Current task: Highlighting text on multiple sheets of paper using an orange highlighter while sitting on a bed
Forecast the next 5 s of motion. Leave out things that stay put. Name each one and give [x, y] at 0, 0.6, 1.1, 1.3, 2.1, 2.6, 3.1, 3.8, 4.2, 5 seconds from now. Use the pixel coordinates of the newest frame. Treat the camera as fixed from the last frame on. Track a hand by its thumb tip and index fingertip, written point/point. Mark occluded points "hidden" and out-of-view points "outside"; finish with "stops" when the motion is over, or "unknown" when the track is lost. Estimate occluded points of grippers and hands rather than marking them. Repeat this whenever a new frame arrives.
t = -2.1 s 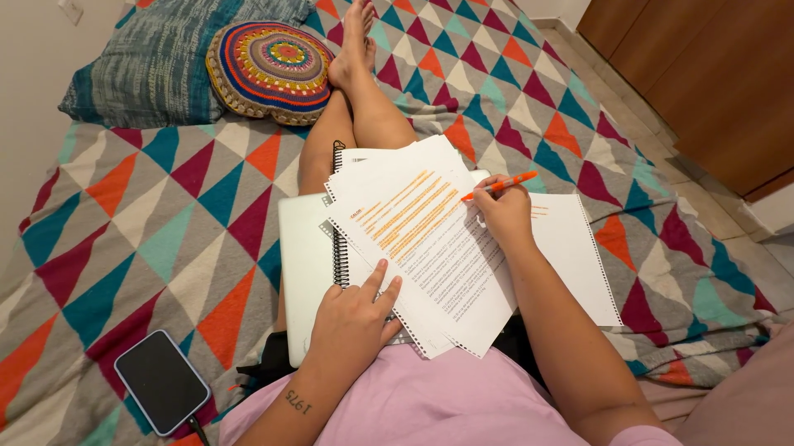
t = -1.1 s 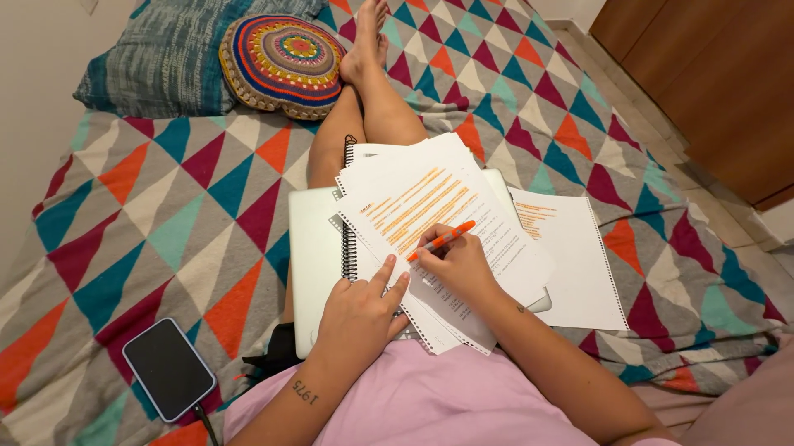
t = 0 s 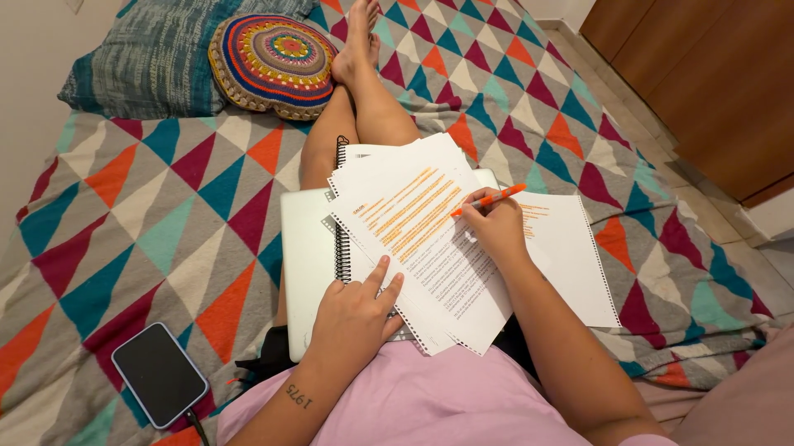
orange highlighter pen: [489, 199] [503, 188] [531, 182] [484, 211] [452, 233] [462, 229] [438, 241] [463, 224] [475, 216] [499, 200]
left hand: [402, 313]/[398, 277] [402, 315]/[397, 276] [401, 314]/[397, 276] [401, 316]/[398, 276] [402, 315]/[399, 276] [390, 305]/[409, 296] [395, 305]/[405, 291] stops
right hand: [466, 208]/[464, 212] [482, 196]/[479, 196] [504, 184]/[503, 184] [454, 223]/[455, 220] [432, 241]/[433, 245] [438, 238]/[437, 236] [415, 250]/[419, 252] [441, 233]/[442, 235] [451, 225]/[454, 226] [475, 207]/[474, 209]

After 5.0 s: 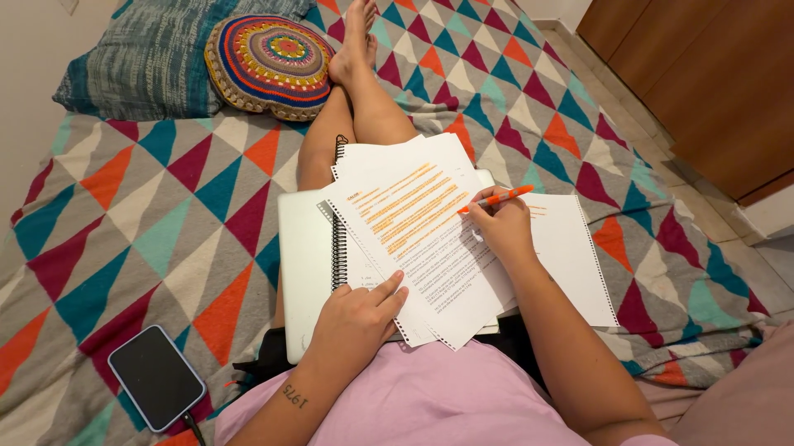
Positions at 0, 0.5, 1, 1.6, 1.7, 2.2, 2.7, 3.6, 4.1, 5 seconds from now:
orange highlighter pen: [496, 199] [504, 194] [507, 193] [460, 225] [433, 243] [439, 238] [460, 231] [441, 244] [449, 241] [488, 213]
right hand: [473, 207]/[471, 209] [481, 202]/[481, 203] [487, 200]/[484, 198] [437, 237]/[437, 234] [412, 255]/[414, 256] [418, 249]/[419, 251] [438, 240]/[438, 243] [419, 254]/[420, 258] [427, 252]/[427, 253] [466, 224]/[465, 226]

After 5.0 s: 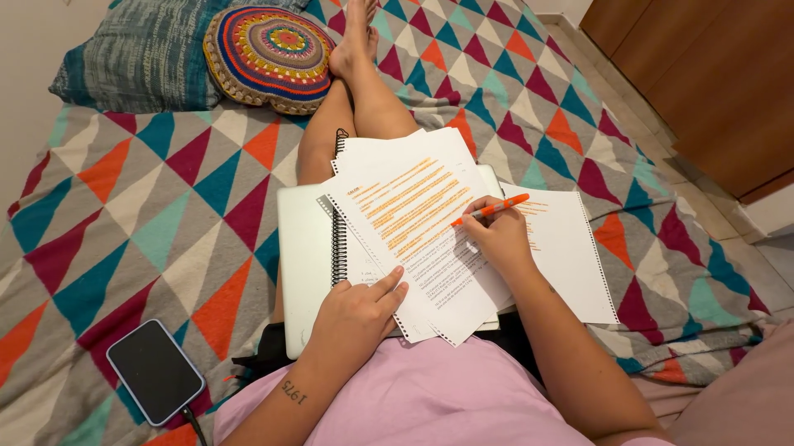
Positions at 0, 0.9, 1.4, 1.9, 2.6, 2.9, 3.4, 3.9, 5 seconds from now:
orange highlighter pen: [490, 209] [513, 194] [549, 183] [436, 244] [465, 224] [476, 216] [489, 207] [510, 200] [510, 193]
right hand: [468, 220]/[466, 222] [488, 204]/[488, 204] [519, 183]/[520, 182] [415, 256]/[417, 257] [442, 234]/[443, 235] [451, 226]/[452, 229] [464, 216]/[464, 218] [484, 203]/[481, 203] [487, 197]/[485, 199]

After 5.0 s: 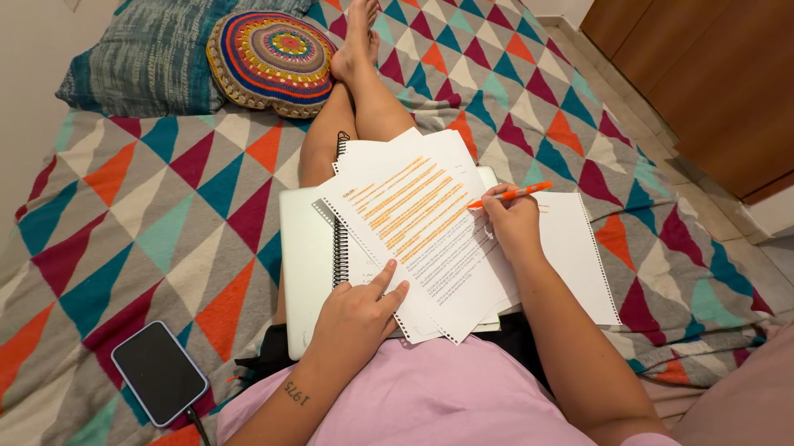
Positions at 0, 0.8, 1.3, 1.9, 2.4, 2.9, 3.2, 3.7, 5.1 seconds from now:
orange highlighter pen: [510, 195] [442, 247] [448, 248] [475, 225] [493, 212] [504, 203] [511, 198] [516, 198] [446, 245]
right hand: [487, 199]/[485, 201] [421, 260]/[422, 262] [425, 258]/[427, 259] [452, 237]/[453, 238] [470, 222]/[470, 225] [479, 211]/[479, 212] [487, 206]/[486, 206] [493, 204]/[490, 204] [423, 256]/[425, 258]

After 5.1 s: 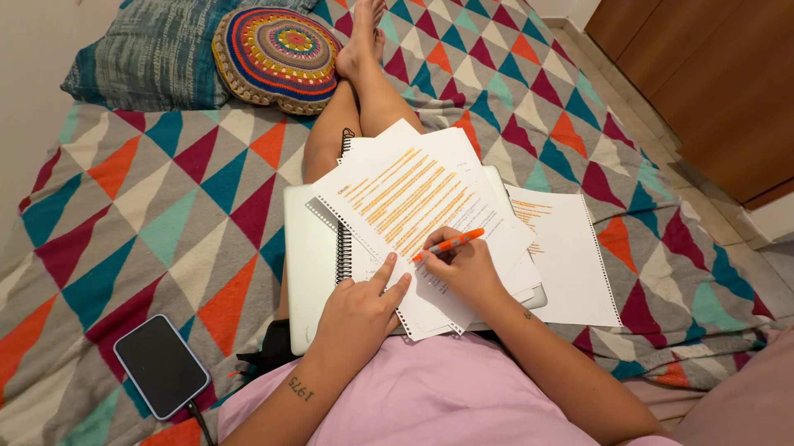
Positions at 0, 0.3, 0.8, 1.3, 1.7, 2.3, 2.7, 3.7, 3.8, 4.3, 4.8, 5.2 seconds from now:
orange highlighter pen: [449, 244] [467, 230] [457, 237] [480, 216] [491, 208] [500, 201] [494, 204] [458, 248] [466, 241] [456, 247] [479, 224] [489, 215]
right hand: [427, 254]/[428, 256] [444, 238]/[444, 239] [432, 249]/[433, 250] [455, 226]/[455, 226] [466, 217]/[465, 217] [476, 208]/[473, 209] [471, 215]/[469, 213] [433, 258]/[436, 258] [443, 250]/[443, 251] [432, 257]/[434, 260] [455, 234]/[455, 235] [462, 227]/[461, 227]

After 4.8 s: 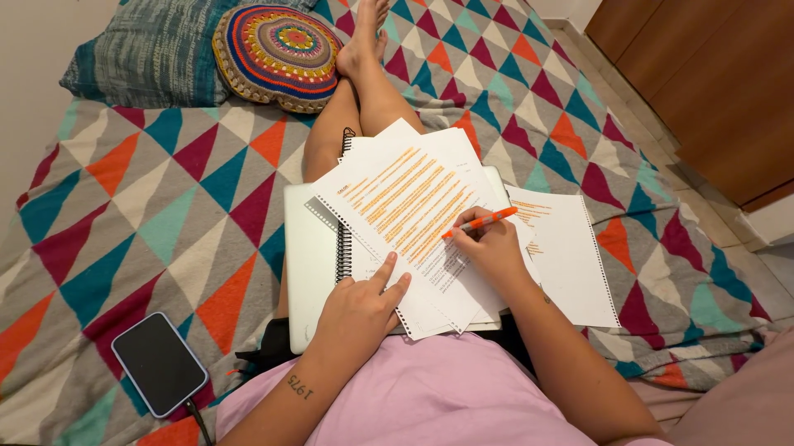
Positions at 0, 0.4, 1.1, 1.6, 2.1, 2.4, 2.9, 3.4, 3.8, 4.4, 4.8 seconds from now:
orange highlighter pen: [480, 223] [490, 215] [498, 203] [521, 191] [505, 196] [518, 185] [506, 199] [453, 252] [465, 241] [494, 217] [475, 229]
right hand: [456, 233]/[456, 234] [463, 226]/[462, 226] [469, 214]/[474, 215] [496, 198]/[493, 197] [482, 204]/[480, 205] [497, 195]/[494, 194] [480, 207]/[477, 206] [434, 266]/[433, 266] [443, 251]/[443, 252] [467, 228]/[468, 228] [453, 238]/[454, 241]

